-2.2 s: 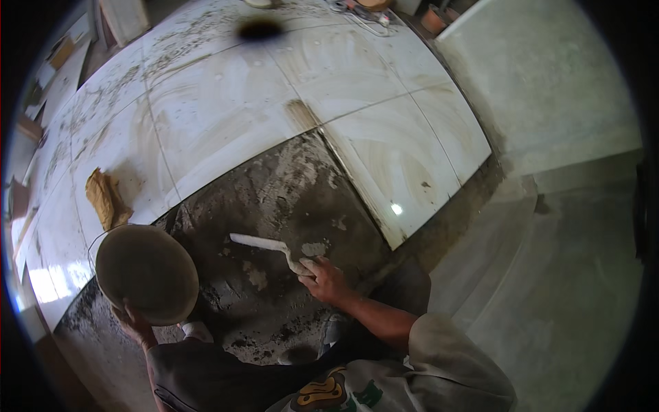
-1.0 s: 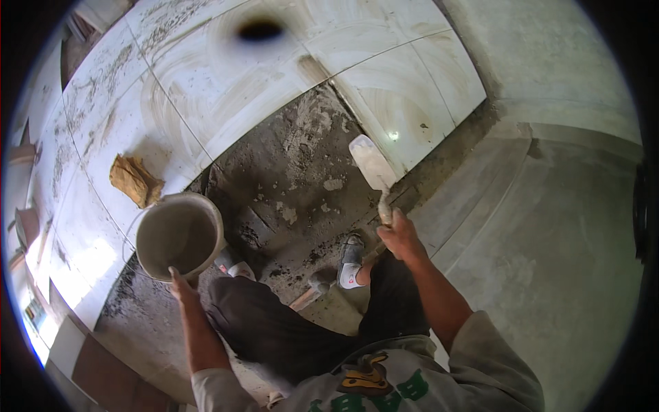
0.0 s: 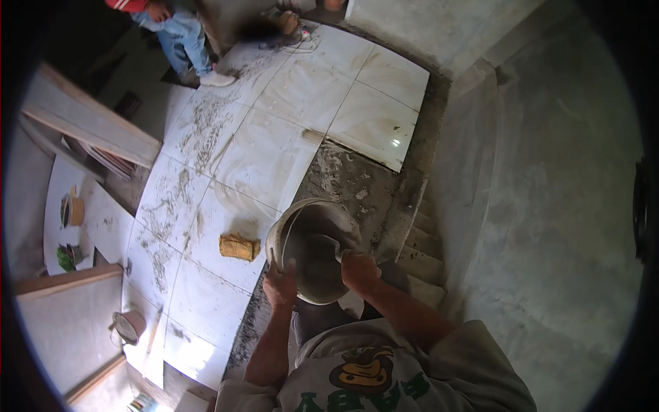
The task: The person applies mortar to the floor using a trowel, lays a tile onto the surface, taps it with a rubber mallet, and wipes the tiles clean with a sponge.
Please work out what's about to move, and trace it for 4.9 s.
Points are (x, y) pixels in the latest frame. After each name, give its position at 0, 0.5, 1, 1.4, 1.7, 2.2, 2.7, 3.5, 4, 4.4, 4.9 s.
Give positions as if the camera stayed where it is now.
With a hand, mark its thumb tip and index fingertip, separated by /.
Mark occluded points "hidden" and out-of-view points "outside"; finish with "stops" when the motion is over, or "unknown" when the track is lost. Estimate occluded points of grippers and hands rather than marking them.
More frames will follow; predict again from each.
pale plastic bucket: (314, 250) (358, 291) (369, 332) (338, 322) (326, 327) (331, 320) (329, 316) (331, 310) (335, 311) (334, 323) (359, 340)
metal trowel: (332, 247) (342, 310) (366, 328) (369, 320) (377, 273) (381, 243) (382, 259) (352, 328) (335, 316) (341, 336) (367, 346)
left hand: (293, 261)/(280, 257) (342, 292)/(327, 269) (347, 324)/(336, 319) (321, 316)/(310, 315) (312, 323)/(305, 321) (323, 322)/(316, 313) (326, 320)/(319, 309) (320, 310)/(314, 308) (322, 311)/(316, 301) (328, 319)/(323, 296) (306, 318)/(311, 287)
right hand: (349, 270)/(350, 260) (352, 332)/(349, 319) (367, 362)/(367, 353) (360, 348)/(360, 346) (366, 296)/(366, 299) (375, 259)/(376, 263) (377, 277)/(384, 278) (346, 352)/(353, 354) (357, 322)/(371, 316) (379, 317)/(386, 313) (372, 371)/(379, 369)

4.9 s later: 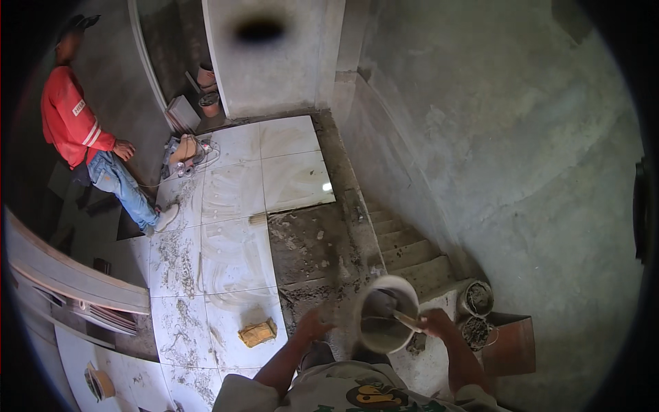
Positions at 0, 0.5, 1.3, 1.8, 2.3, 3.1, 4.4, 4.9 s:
pale plastic bucket: (387, 314) (441, 378) outside outside outside outside hidden hidden
metal trowel: (396, 313) (438, 383) outside outside outside outside hidden hidden
left hand: (334, 325)/(322, 303) (281, 377)/(272, 375) (311, 325)/(307, 323) (325, 352)/(320, 349) (346, 373)/(340, 367) outside (325, 405)/(315, 397) outside
right hand: (417, 327)/(422, 323) (449, 392)/(447, 391) outside outside outside outside (449, 395)/(449, 396) (456, 374)/(457, 375)

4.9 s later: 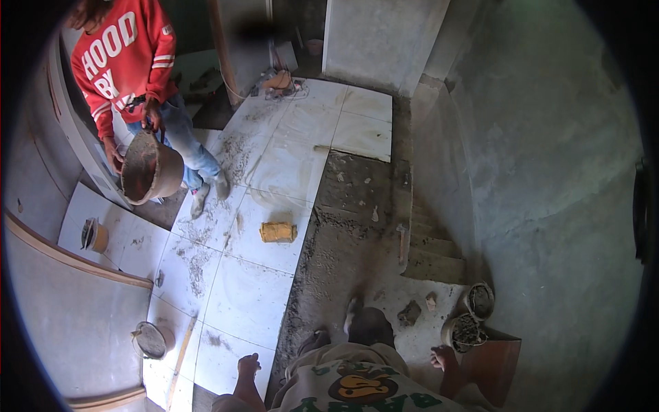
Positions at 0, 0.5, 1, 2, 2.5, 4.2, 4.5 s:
left hand: (257, 354)/(257, 357) (288, 337)/(286, 339) (301, 318)/(303, 325) (262, 261)/(263, 268) (284, 263)/(284, 269) (307, 306)/(306, 307) (310, 316)/(309, 317)
right hand: (430, 349)/(431, 352) (434, 266)/(433, 265) (429, 241)/(430, 238) (423, 244)/(424, 247) (424, 208)/(426, 212) (417, 193)/(418, 194) (405, 195)/(405, 195)

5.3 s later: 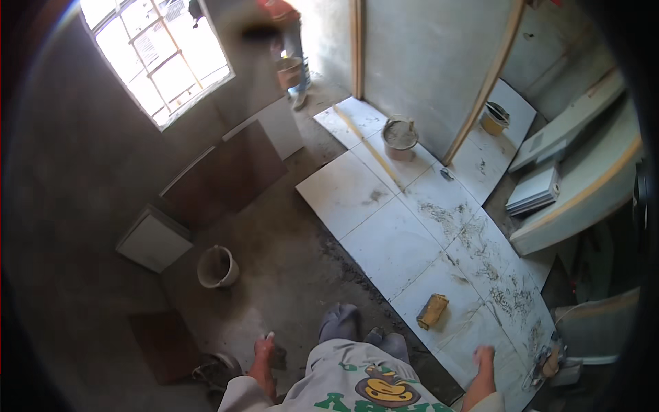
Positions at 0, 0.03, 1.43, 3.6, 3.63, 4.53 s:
large white tile with brown back: (248, 165) (248, 165) (216, 147) (228, 184) (226, 185) (274, 344)
left hand: (276, 329)/(273, 332) (274, 340)/(270, 344) (243, 268)/(250, 279) (235, 237)/(243, 247) (236, 240)/(245, 250) (342, 342)/(352, 328)
right hand: (468, 356)/(468, 355) (476, 340)/(474, 341) (235, 153)/(235, 148) (282, 144)/(293, 141) (279, 144)/(289, 141) (219, 281)/(217, 276)

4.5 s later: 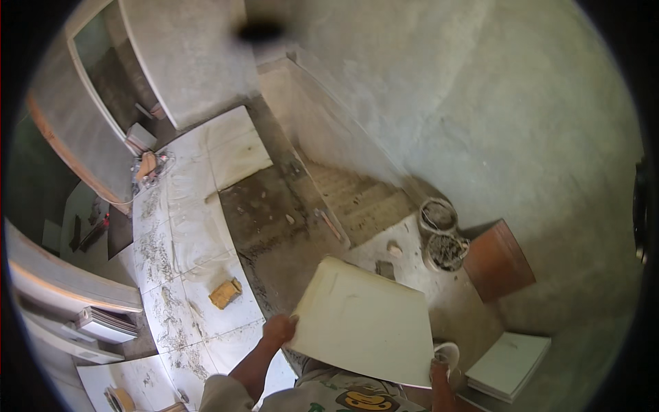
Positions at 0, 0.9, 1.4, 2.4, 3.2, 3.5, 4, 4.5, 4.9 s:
large white tile with brown back: (366, 321) (272, 231) (259, 213) (255, 207) stops
left hand: (297, 318)/(287, 326) (226, 273)/(228, 287) (213, 251)/(217, 262) (223, 238)/(227, 242) (225, 237)/(229, 242) stops
right hand: (428, 363)/(430, 367) (345, 216)/(353, 218) (319, 205)/(323, 208) (301, 200)/(306, 205) stops

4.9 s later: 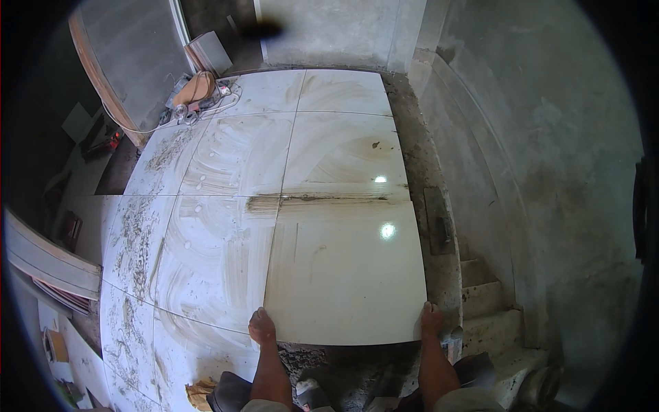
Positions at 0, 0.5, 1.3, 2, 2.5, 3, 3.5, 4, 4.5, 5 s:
right hand: (427, 303)/(426, 311) (424, 304)/(424, 311) (419, 308)/(422, 311) (416, 310)/(417, 311) (418, 310)/(418, 312) (418, 311)/(417, 311) stops

